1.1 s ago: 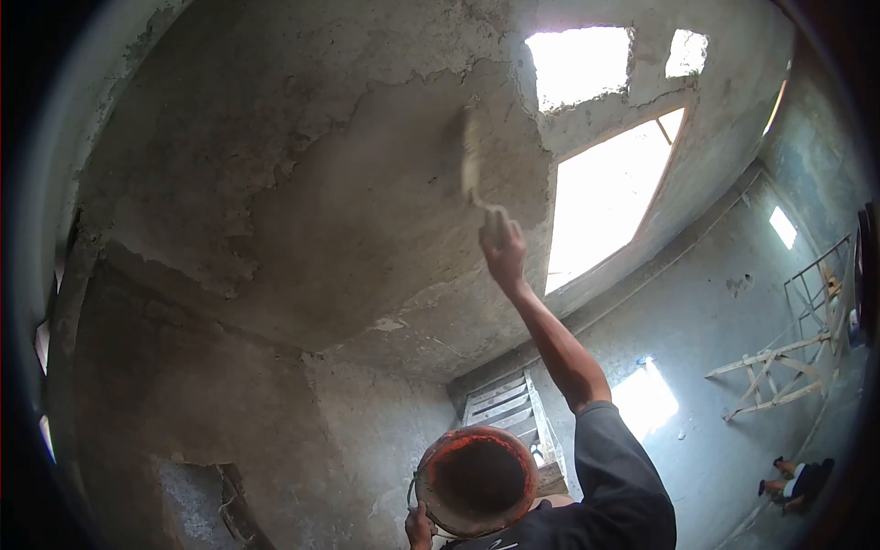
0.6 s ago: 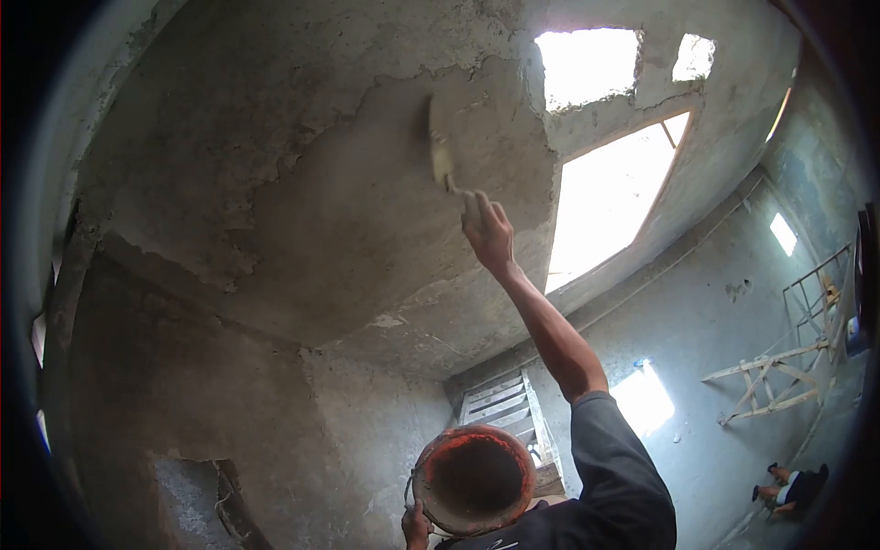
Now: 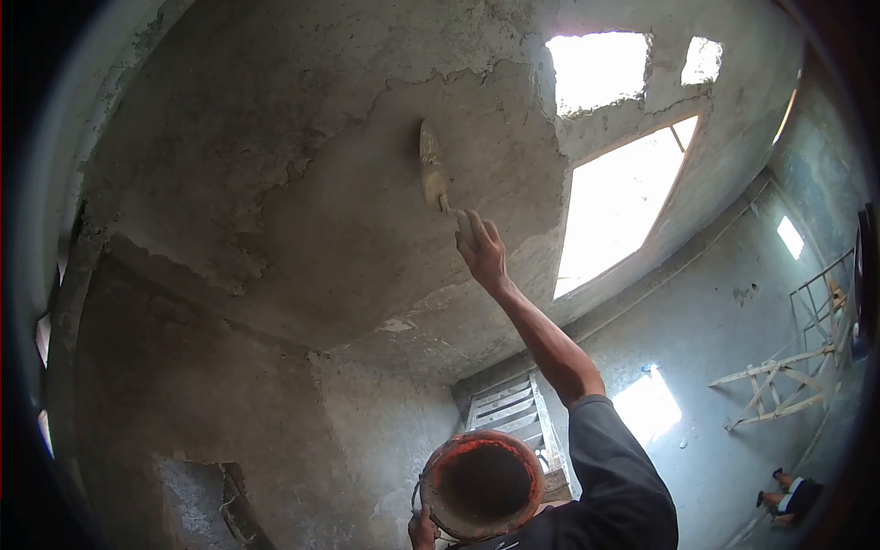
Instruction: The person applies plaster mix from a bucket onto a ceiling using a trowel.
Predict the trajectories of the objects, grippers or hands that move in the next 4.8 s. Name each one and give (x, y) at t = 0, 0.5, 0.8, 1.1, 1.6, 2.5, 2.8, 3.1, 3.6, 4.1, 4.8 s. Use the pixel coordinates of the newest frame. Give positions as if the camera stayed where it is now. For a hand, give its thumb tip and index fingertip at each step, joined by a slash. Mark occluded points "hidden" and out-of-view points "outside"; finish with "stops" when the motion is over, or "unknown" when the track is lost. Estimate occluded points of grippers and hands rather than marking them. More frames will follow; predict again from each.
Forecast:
metal plastering trowel: (435, 179) (481, 142) (474, 182) (495, 147) (503, 155) (505, 161) (446, 140) (488, 134) (494, 93) (526, 140) (518, 151)
right hand: (459, 237)/(470, 209) (478, 205)/(497, 180) (481, 242)/(495, 217) (486, 201)/(506, 178) (490, 210)/(510, 187) (485, 211)/(499, 193) (455, 210)/(468, 182) (485, 197)/(500, 177) (492, 144)/(512, 126) (517, 184)/(532, 174) (506, 198)/(518, 185)

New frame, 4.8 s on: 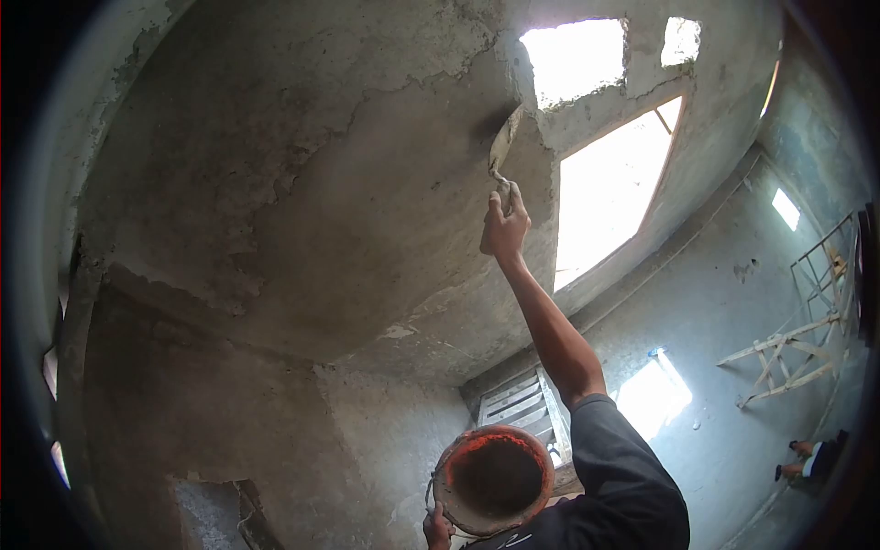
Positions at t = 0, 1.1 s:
metal plastering trowel: (500, 148) (485, 158)
right hand: (493, 197)/(504, 182) (482, 213)/(493, 196)

